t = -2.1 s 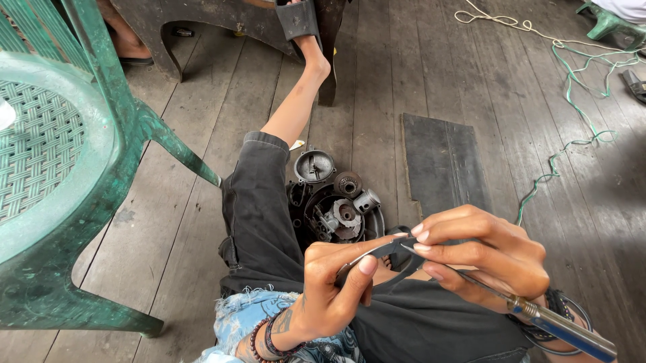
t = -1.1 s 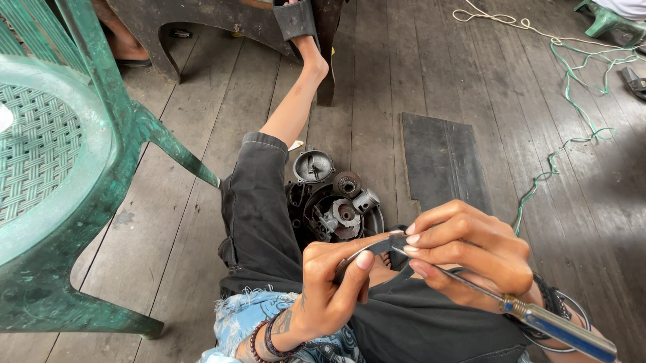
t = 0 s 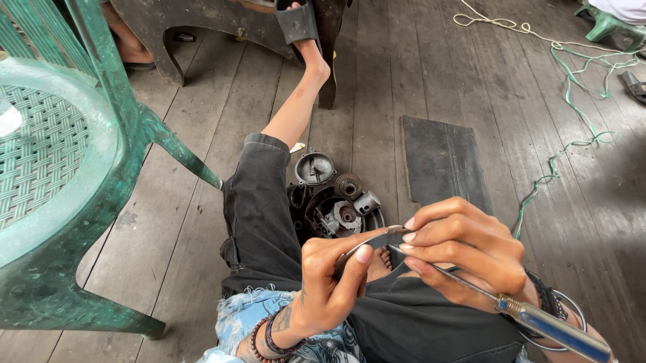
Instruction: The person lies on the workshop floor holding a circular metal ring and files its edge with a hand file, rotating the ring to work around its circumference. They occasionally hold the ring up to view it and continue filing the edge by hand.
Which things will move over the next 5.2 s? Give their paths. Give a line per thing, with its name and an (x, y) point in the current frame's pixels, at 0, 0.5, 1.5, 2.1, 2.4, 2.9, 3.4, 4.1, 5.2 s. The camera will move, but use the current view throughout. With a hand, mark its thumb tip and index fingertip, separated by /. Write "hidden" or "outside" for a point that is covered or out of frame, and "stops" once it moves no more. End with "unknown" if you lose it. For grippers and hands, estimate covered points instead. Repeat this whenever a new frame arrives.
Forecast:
dark metal ring: (378, 247) (378, 250) (385, 256) (382, 257) (386, 256) (400, 263) (402, 263) (403, 267) (416, 279)
blue-handled hand file: (501, 302) (502, 301) (515, 311) (519, 307) (517, 309) (534, 306) (533, 306) (536, 314) (547, 326)
left hand: (368, 252)/(391, 234) (365, 254)/(391, 235) (376, 263)/(399, 241) (374, 265)/(398, 237) (380, 263)/(402, 237) (393, 271)/(411, 242) (396, 272)/(412, 241) (400, 274)/(414, 240) (413, 285)/(429, 257)
right hand: (405, 259)/(410, 255) (405, 264)/(410, 259) (415, 269)/(419, 263) (416, 264)/(424, 260) (416, 268)/(420, 261) (435, 265)/(442, 263) (436, 268)/(442, 263) (437, 270)/(447, 269) (450, 291)/(453, 284)

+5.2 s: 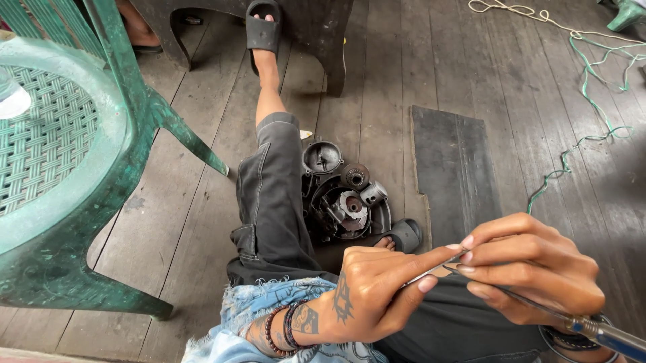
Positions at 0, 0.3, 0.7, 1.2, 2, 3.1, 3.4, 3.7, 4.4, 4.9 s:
dark metal ring: (433, 271) (444, 276) (432, 270) (432, 267) (420, 254) (416, 250) (417, 249) (418, 245) (415, 243) (418, 249)
blue-handled hand file: (570, 323) (577, 327) (567, 323) (571, 319) (546, 313) (537, 304) (539, 302) (543, 302) (536, 303) (542, 301)
left hand: (431, 277)/(449, 249) (437, 281)/(461, 252) (429, 273)/(448, 247) (423, 270)/(444, 246) (416, 257)/(430, 236) (407, 249)/(431, 235) (408, 249)/(430, 235) (414, 252)/(429, 236) (410, 246)/(434, 232) (410, 250)/(433, 234)
right hand: (467, 284)/(470, 278) (481, 293)/(483, 285) (470, 289)/(470, 275) (478, 282)/(478, 274) (450, 270)/(456, 261) (447, 262)/(456, 259) (448, 262)/(457, 260) (452, 260)/(462, 259) (449, 265)/(457, 262) (451, 259)/(459, 258)

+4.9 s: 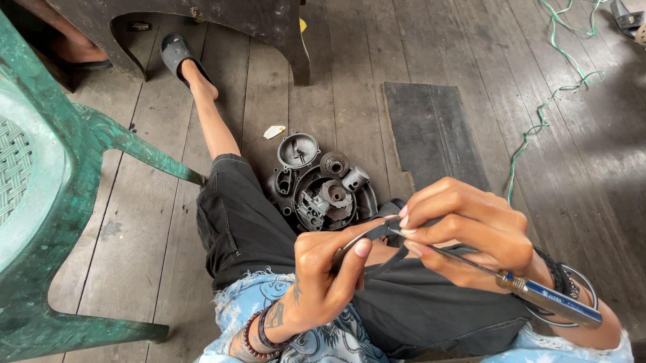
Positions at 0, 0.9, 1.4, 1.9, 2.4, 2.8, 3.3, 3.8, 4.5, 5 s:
blue-handled hand file: (500, 276) (498, 283) (503, 280) (499, 281) (505, 281) (502, 284) (505, 284) (509, 281) (513, 280) (508, 286)
right hand: (409, 245)/(415, 243) (410, 254)/(417, 250) (414, 243)/(420, 243) (413, 255)/(417, 249) (415, 248)/(422, 244) (413, 256)/(422, 250) (412, 257)/(421, 251) (415, 248)/(421, 247) (418, 250)/(425, 245) (415, 258)/(426, 253)

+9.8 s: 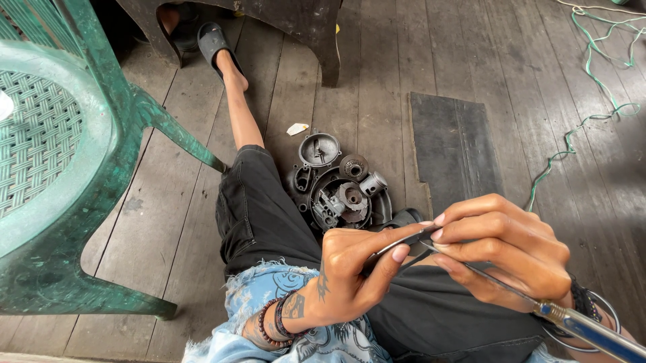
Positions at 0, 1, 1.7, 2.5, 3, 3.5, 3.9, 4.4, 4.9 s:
dark metal ring: (405, 247) (405, 249) (407, 249) (421, 265) (404, 252) (405, 251) (403, 249) (405, 247) (407, 244)
blue-handled hand file: (538, 306) (537, 310) (546, 311) (571, 281) (516, 315) (520, 311) (512, 312) (515, 308) (517, 303)
left hand: (404, 250)/(424, 227) (404, 250)/(423, 232) (406, 253)/(423, 231) (408, 263)/(435, 249) (401, 255)/(425, 235) (407, 257)/(424, 234) (406, 254)/(422, 229) (405, 252)/(423, 230) (405, 249)/(421, 229)
right hand: (430, 259)/(443, 257) (437, 250)/(455, 254) (439, 252)/(457, 254) (475, 222)/(487, 222) (434, 265)/(449, 259) (431, 259)/(443, 257) (429, 255)/(439, 258) (431, 257)/(441, 258) (434, 249)/(447, 251)

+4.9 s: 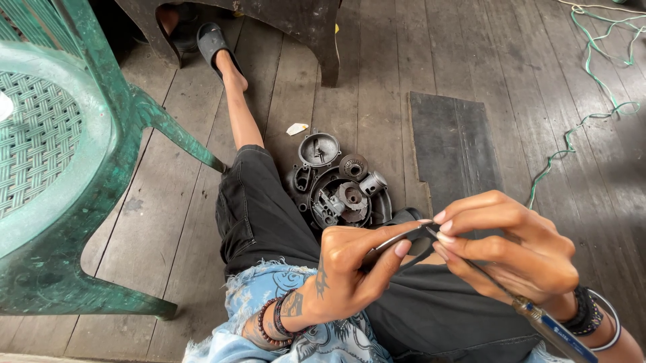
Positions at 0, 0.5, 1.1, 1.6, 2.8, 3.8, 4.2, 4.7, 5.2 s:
dark metal ring: (406, 242) (405, 243) (402, 244) (404, 247) (407, 248) (409, 253) (410, 255) (415, 264) (413, 262)
blue-handled hand file: (516, 300) (519, 300) (516, 304) (525, 301) (536, 299) (542, 305) (545, 309) (542, 310) (532, 317)
left hand: (404, 247)/(420, 227) (404, 248)/(419, 228) (405, 248)/(420, 228) (404, 251)/(421, 229) (405, 252)/(425, 233) (408, 257)/(426, 237) (410, 260)/(429, 240) (417, 269)/(438, 247) (411, 266)/(432, 243)
right hand: (433, 247)/(446, 249) (432, 249)/(446, 252) (429, 252)/(440, 256) (432, 254)/(443, 254) (443, 259)/(455, 255) (446, 260)/(462, 259) (447, 259)/(466, 262) (454, 257)/(472, 258) (449, 272)/(463, 264)

